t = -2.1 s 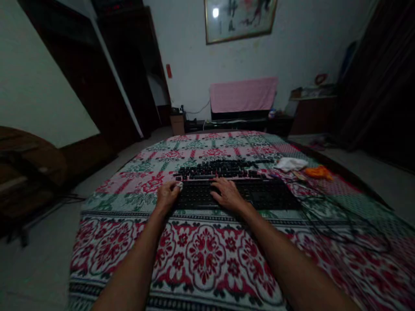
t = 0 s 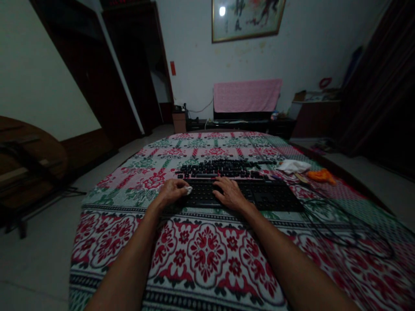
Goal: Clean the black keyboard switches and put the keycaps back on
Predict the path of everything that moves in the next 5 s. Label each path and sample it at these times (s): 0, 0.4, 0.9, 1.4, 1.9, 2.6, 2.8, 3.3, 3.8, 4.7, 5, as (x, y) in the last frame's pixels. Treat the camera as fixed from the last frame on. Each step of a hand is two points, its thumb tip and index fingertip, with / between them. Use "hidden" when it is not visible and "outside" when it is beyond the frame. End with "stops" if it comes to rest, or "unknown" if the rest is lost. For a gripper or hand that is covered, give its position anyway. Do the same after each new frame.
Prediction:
small white cleaning wipe: (189, 189) (189, 192) (200, 193) (205, 192) (203, 196) (203, 191) (204, 193) (207, 199) (202, 198) (202, 196) (194, 194)
left hand: (190, 191)/(190, 190) (189, 193)/(191, 192) (200, 192)/(201, 191) (205, 192)/(205, 192) (202, 196)/(204, 194) (203, 192)/(205, 191) (208, 196)/(210, 196) (202, 197)/(207, 195) (200, 200)/(204, 199) (202, 196)/(204, 195) (196, 194)/(197, 194)

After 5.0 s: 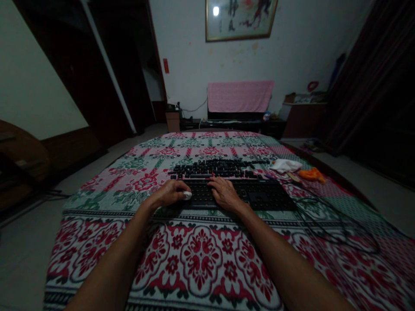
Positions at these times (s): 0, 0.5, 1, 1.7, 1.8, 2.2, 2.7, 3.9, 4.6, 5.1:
small white cleaning wipe: (187, 195) (184, 196) (181, 195) (181, 194) (181, 196) (178, 195) (180, 190) (176, 187) (185, 191) (190, 192)
left hand: (190, 195)/(191, 195) (187, 198)/(188, 196) (182, 198)/(184, 197) (182, 197)/(185, 195) (182, 199)/(185, 198) (178, 198)/(181, 196) (180, 192)/(183, 190) (175, 189)/(178, 187) (186, 192)/(187, 192) (190, 193)/(191, 191)

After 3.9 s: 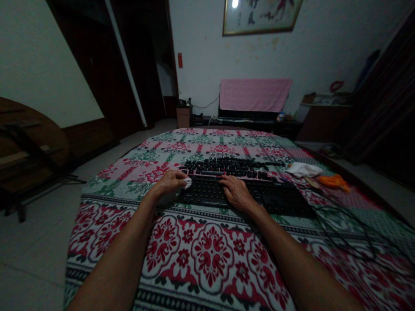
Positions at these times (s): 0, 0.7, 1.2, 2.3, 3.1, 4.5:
small white cleaning wipe: (187, 182) (196, 186) (202, 188) (191, 190) (187, 194) (189, 193)
left hand: (187, 184)/(189, 182) (198, 188)/(199, 188) (203, 189)/(203, 188) (192, 191)/(193, 190) (187, 196)/(188, 196) (191, 196)/(192, 195)

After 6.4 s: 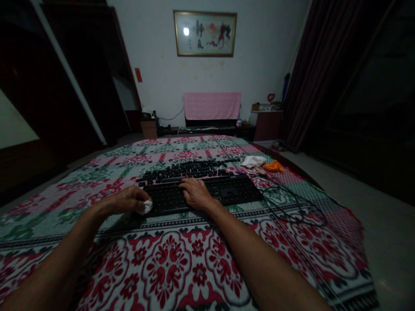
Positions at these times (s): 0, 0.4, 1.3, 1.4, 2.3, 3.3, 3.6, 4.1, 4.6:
small white cleaning wipe: (148, 206) (142, 204) (144, 190) (143, 188) (145, 186) (145, 184) (150, 182) (142, 182) (145, 180)
left hand: (147, 209)/(149, 210) (143, 206)/(145, 207) (146, 191)/(146, 191) (145, 189)/(145, 189) (145, 189)/(146, 184) (144, 185)/(145, 182) (148, 188)/(152, 185) (146, 182)/(147, 179) (146, 181)/(146, 179)

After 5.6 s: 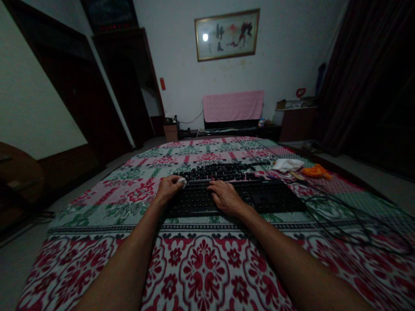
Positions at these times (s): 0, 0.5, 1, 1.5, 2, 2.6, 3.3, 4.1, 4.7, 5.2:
small white cleaning wipe: (182, 181) (185, 183) (185, 182) (191, 182) (198, 183) (197, 184) (199, 181) (209, 186) (220, 180) (219, 185)
left hand: (184, 183)/(184, 181) (186, 183)/(187, 182) (184, 184)/(189, 181) (187, 184)/(192, 182) (191, 184)/(197, 181) (192, 184)/(197, 183) (201, 182)/(200, 180) (211, 185)/(206, 190) (190, 183)/(193, 181) (187, 187)/(189, 185)
right hand: (214, 195)/(207, 190) (214, 194)/(207, 190) (214, 195)/(207, 190) (214, 195)/(207, 190) (214, 195)/(207, 190) (214, 195)/(207, 190) (214, 193)/(208, 189) (208, 192)/(211, 189) (224, 183)/(220, 181) (223, 185)/(219, 184)

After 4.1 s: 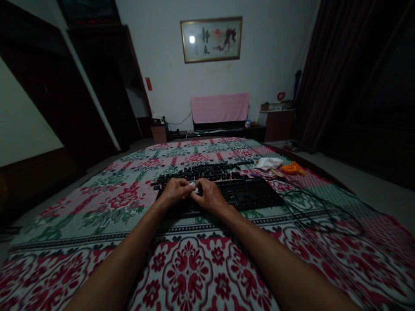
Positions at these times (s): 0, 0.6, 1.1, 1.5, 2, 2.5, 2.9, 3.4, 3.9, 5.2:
small white cleaning wipe: (195, 187) (206, 181) (205, 186) (192, 187) (191, 186) (200, 183) (194, 185) (193, 187) (192, 189) (213, 183)
left hand: (196, 186)/(192, 191) (176, 185)/(180, 182) (173, 189)/(175, 187) stops
right hand: (193, 193)/(196, 190) (209, 183)/(205, 182) (209, 186)/(205, 184) (195, 185)/(190, 185) (194, 185)/(190, 185) (205, 184)/(199, 184) (199, 186)/(194, 186) (202, 186)/(196, 185) (196, 190)/(191, 189) (219, 184)/(212, 183)

